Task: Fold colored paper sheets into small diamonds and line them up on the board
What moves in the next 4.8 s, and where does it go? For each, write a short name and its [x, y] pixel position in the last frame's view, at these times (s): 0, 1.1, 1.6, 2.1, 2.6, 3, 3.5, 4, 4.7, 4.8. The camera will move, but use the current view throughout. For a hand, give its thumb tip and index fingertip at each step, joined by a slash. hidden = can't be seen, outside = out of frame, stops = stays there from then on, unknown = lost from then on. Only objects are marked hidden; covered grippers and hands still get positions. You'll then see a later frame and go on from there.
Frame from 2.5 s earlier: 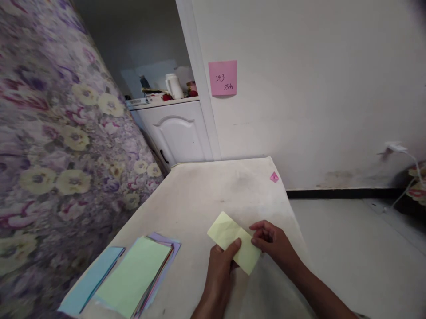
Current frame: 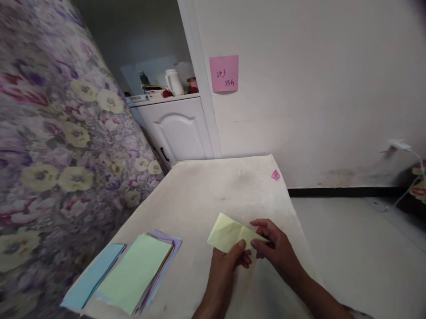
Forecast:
pale yellow folded paper: [234, 235] [245, 233] [246, 231] [242, 235] [239, 238] [245, 240] [244, 234] [242, 232] [244, 237] [244, 238]
left hand: [244, 240]/[247, 245] [247, 244]/[245, 253] [240, 240]/[244, 249] [240, 241]/[240, 243] [237, 238]/[236, 236] [239, 239]/[241, 243] [245, 247]/[249, 248] [237, 245]/[238, 228] [248, 244]/[248, 237] [246, 242]/[249, 238]
right hand: [253, 240]/[254, 226] [255, 238]/[264, 245] [256, 236]/[264, 243] [251, 244]/[260, 250] [246, 251]/[254, 255] [254, 235]/[259, 243] [254, 241]/[254, 233] [254, 244]/[263, 246] [254, 240]/[254, 237] [254, 241]/[254, 238]

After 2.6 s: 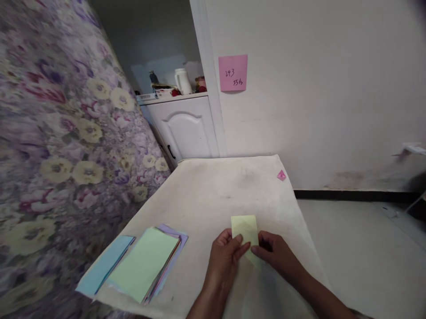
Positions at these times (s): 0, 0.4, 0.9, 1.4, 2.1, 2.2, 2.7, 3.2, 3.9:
left hand: [244, 234]/[243, 233] [246, 235]/[247, 239] [252, 243]/[256, 244] [244, 240]/[246, 224] [254, 240]/[254, 234] [252, 239]/[255, 235] [254, 240]/[256, 241] [252, 238]/[251, 234] [255, 242]/[254, 241]
right hand: [252, 248]/[259, 251] [260, 232]/[265, 240] [261, 238]/[261, 230] [260, 240]/[269, 243] [260, 237]/[261, 234] [260, 237]/[261, 234] [258, 239]/[259, 233] [267, 237]/[265, 228] [266, 241]/[262, 241]

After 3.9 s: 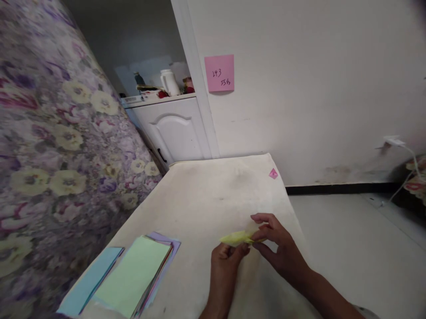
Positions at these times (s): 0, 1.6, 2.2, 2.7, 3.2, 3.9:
pale yellow folded paper: [239, 238] [242, 265] [239, 263] [238, 251] [240, 248] [249, 245]
left hand: [247, 245]/[247, 244] [243, 268]/[239, 275] [226, 262]/[231, 258] [233, 248]/[229, 247] [238, 247]/[237, 250] [244, 247]/[245, 255]
right hand: [257, 243]/[254, 244] [254, 261]/[249, 272] [263, 262]/[250, 268] [256, 270]/[244, 254] [249, 253]/[244, 233] [251, 248]/[249, 225]

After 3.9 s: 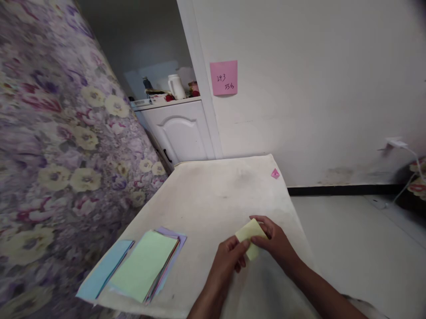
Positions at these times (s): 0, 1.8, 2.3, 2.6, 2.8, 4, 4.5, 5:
pale yellow folded paper: [251, 237] [288, 299] [290, 302] [285, 305] [262, 272] [243, 224] [239, 223] [238, 226]
right hand: [253, 240]/[252, 220] [294, 304]/[287, 278] [294, 307]/[288, 281] [286, 305]/[279, 280] [266, 277]/[263, 250] [245, 223]/[245, 211] [247, 223]/[245, 215] [248, 224]/[248, 220]

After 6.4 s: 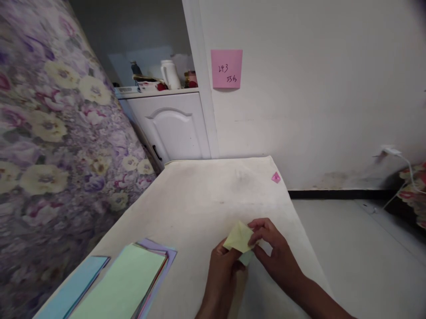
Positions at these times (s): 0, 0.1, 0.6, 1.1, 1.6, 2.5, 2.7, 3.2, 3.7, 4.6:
left hand: [245, 247]/[245, 237] [245, 246]/[246, 239] [247, 247]/[248, 241] [248, 248]/[250, 245] [239, 250]/[246, 243] [244, 248]/[246, 245] [245, 248]/[245, 245] [245, 246]/[246, 246] [241, 243]/[240, 250] [244, 245]/[244, 245]
right hand: [257, 246]/[252, 248] [255, 246]/[252, 245] [251, 246]/[247, 245] [251, 247]/[245, 248] [257, 249]/[245, 250] [251, 248]/[248, 241] [250, 250]/[247, 246] [248, 250]/[248, 244] [251, 247]/[251, 234] [249, 248]/[246, 243]

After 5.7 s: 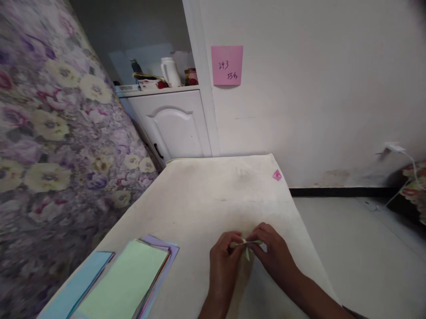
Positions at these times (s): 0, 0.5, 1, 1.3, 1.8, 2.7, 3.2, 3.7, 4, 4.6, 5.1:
pale yellow folded paper: [246, 245] [245, 248] [248, 249] [246, 242] [244, 238] [243, 238] [242, 240] [242, 240] [246, 236] [250, 239] [250, 239]
left hand: [244, 244]/[244, 246] [242, 242]/[240, 234] [246, 240]/[244, 236] [254, 247]/[254, 257] [249, 243]/[250, 246] [249, 244]/[250, 240] [245, 240]/[248, 240] [246, 241]/[250, 237] [249, 244]/[252, 232] [245, 241]/[248, 236] [248, 244]/[249, 236]
right hand: [250, 242]/[248, 245] [251, 243]/[249, 243] [250, 246]/[249, 244] [254, 242]/[252, 239] [257, 240]/[252, 230] [256, 242]/[251, 243] [258, 237]/[249, 239] [253, 246]/[242, 246] [253, 246]/[247, 247] [253, 245]/[247, 241] [256, 247]/[257, 250]

